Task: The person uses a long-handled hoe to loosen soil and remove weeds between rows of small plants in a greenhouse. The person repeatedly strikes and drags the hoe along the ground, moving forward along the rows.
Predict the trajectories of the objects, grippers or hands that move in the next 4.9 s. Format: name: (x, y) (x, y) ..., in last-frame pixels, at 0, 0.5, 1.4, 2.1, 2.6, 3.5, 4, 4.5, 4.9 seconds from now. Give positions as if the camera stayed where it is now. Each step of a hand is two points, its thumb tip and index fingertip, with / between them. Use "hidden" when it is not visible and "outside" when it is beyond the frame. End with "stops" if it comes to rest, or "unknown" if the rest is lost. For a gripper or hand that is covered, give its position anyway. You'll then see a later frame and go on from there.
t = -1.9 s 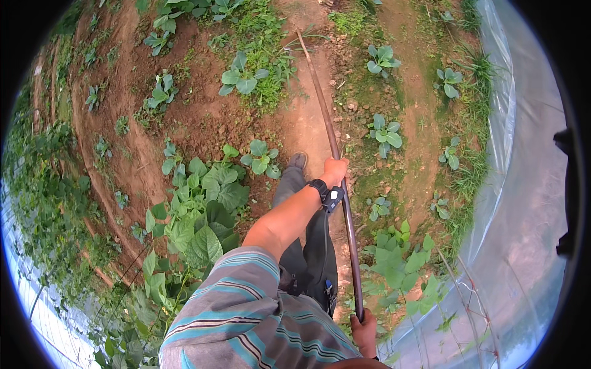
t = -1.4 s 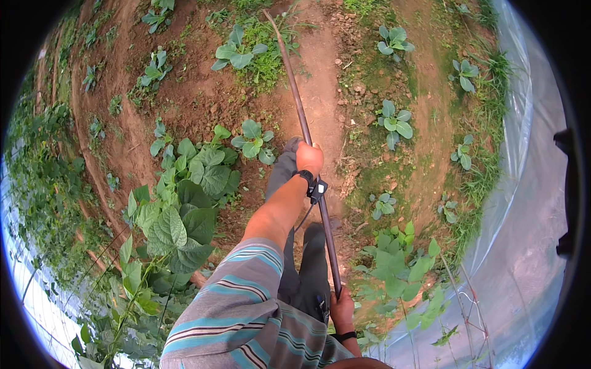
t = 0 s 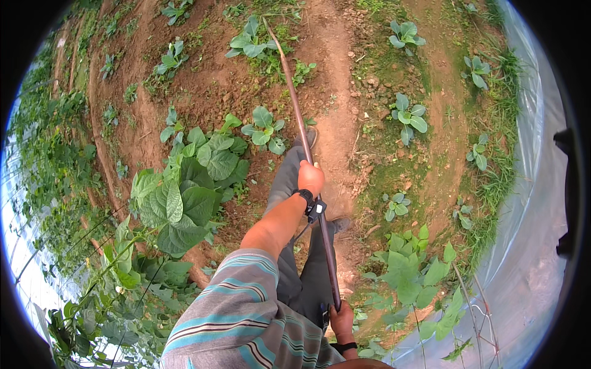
long-handled hoe: (305, 144) (311, 202) (311, 177) (309, 200) (250, 109) (266, 141) (263, 94) (241, 66) (239, 75)
left hand: (317, 164)/(309, 168) (325, 236)/(318, 240) (328, 207)/(321, 209) (326, 230)/(321, 234) (260, 112)/(256, 118) (282, 153)/(276, 158) (280, 114)/(274, 120) (257, 74)/(256, 80) (256, 87)/(254, 94)
right hand: (331, 305)/(337, 307) (340, 357)/(346, 358) (347, 336)/(352, 337) (348, 350)/(354, 351) (312, 252)/(319, 251) (339, 292)/(346, 293) (322, 260)/(330, 260) (319, 207)/(329, 206) (299, 210)/(311, 208)

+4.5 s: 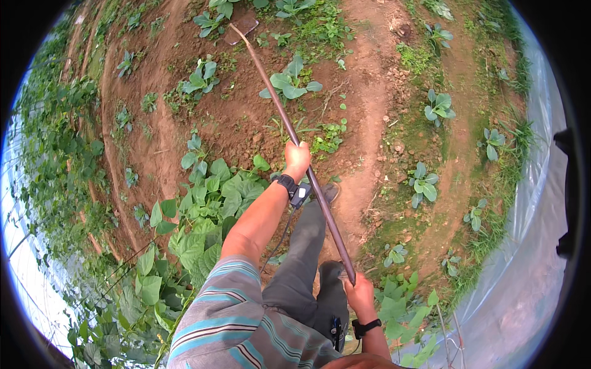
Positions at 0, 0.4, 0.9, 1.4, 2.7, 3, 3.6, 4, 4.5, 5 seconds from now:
long-handled hoe: (292, 135) (289, 145) (308, 178) (311, 162) (332, 169) (346, 127) (343, 163) (351, 177) (353, 190) (359, 103)
left hand: (303, 142)/(301, 148) (301, 157)/(297, 162) (322, 187)/(323, 195) (325, 174)/(327, 180) (350, 200)/(344, 204) (359, 151)/(355, 156) (354, 202)/(347, 206) (364, 219)/(357, 225) (363, 234)/(356, 239) (371, 123)/(364, 127)
right hand: (345, 281)/(352, 280) (332, 285)/(340, 283) (363, 323)/(372, 321) (383, 319)/(390, 318) (364, 344)/(371, 346) (365, 306)/(370, 308) (348, 342)/(353, 344) (345, 356)/(350, 359) (342, 366)/outside (364, 288)/(371, 292)

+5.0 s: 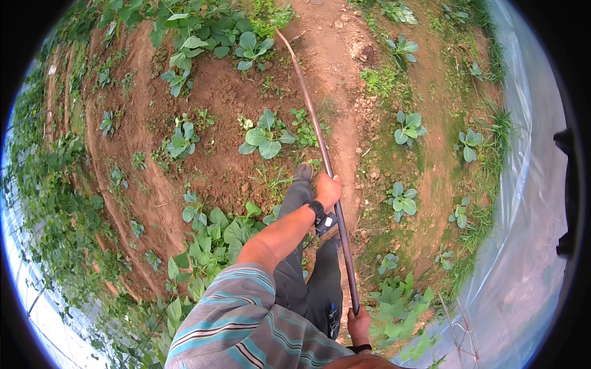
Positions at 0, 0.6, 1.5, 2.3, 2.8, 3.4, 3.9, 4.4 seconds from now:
long-handled hoe: (327, 161) (328, 179) (330, 169) (289, 111) (294, 117) (278, 148) (301, 76) (313, 123)
left hand: (339, 178)/(334, 182) (343, 203)/(334, 206) (348, 196)/(347, 205) (301, 127)/(293, 132) (308, 135)/(300, 141) (293, 162)/(288, 171) (313, 87)/(307, 93) (331, 151)/(323, 158)
right hand: (350, 310)/(355, 313) (355, 341)/(362, 344) (377, 337)/(383, 337) (334, 283)/(340, 283) (340, 294)/(346, 295) (369, 298)/(375, 296) (346, 249)/(353, 250) (354, 319)/(362, 323)

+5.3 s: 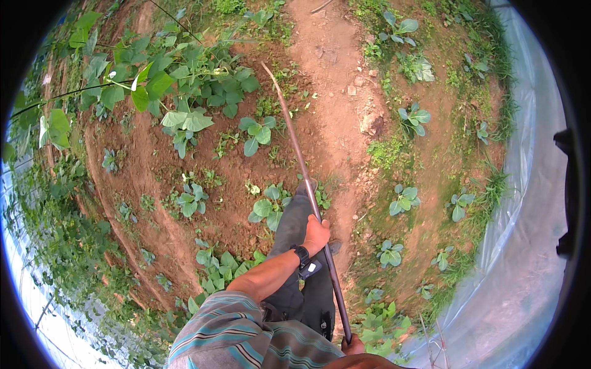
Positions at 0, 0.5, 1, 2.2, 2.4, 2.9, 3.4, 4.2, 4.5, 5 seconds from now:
long-handled hoe: (309, 187) (316, 145) (325, 191) (317, 39) (309, 41) (336, 122) (309, 62) (282, 115) (273, 93) (313, 145)
left hand: (325, 218)/(318, 219) (328, 163)/(319, 164) (341, 220)/(333, 222) (327, 51)/(322, 58) (319, 50)/(312, 56) (360, 158)/(350, 162) (322, 78)/(314, 83) (304, 134)/(295, 142) (293, 114)/(283, 118) (342, 175)/(331, 180)
right hand: (343, 336)/(349, 338) (338, 300)/(345, 301) (357, 353)/(363, 353) (362, 225)/(372, 228) (354, 219)/(365, 222) (374, 338)/(383, 340) (353, 252)/(361, 255) (374, 291)/(382, 291) (364, 266)/(371, 266) (399, 330)/(406, 330)

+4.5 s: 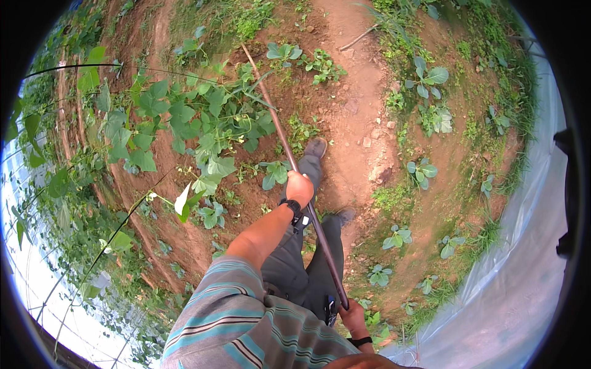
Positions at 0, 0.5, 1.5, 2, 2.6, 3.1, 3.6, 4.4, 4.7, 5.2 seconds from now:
long-handled hoe: (292, 161) (322, 206) (285, 138) (294, 117) (273, 86) (305, 122) (333, 101) hidden hidden hidden
left hand: (307, 181)/(299, 182) (340, 238)/(331, 239) (304, 157)/(298, 161) (309, 134)/(302, 138) (288, 96)/(281, 102) (324, 153)/(315, 155) (330, 142)/(321, 139) unknown
right hand: (341, 308)/(346, 309) (360, 350)/(364, 352) (355, 295)/(362, 296) (349, 283)/(356, 285) (332, 251)/(340, 252) (346, 304)/(355, 305) (363, 300)/(372, 302) unknown

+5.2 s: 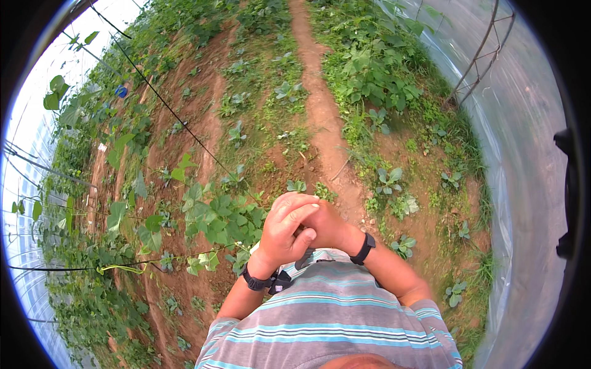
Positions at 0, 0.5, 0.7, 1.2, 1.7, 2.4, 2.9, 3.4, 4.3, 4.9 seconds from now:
long-handled hoe: (305, 161) (320, 177) (321, 179) (324, 179) (336, 178) (318, 193) (318, 179) (327, 214) (325, 206) (289, 149)
left hand: (320, 232)/(315, 205) outside outside (231, 327)/(239, 305) (316, 183)/(316, 179) (326, 202)/(324, 204) (324, 185)/(320, 190) (337, 231)/(332, 235) (337, 219)/(331, 223) (292, 151)/(288, 154)
right hand: (293, 229)/(288, 217) (345, 201)/(344, 193) (348, 204)/(347, 196) (356, 208)/(355, 198) (377, 233)/(378, 220) (344, 291)/(350, 292) (337, 267)/(343, 270) (354, 333)/(359, 337) (363, 318)/(369, 321) (308, 208)/(312, 211)

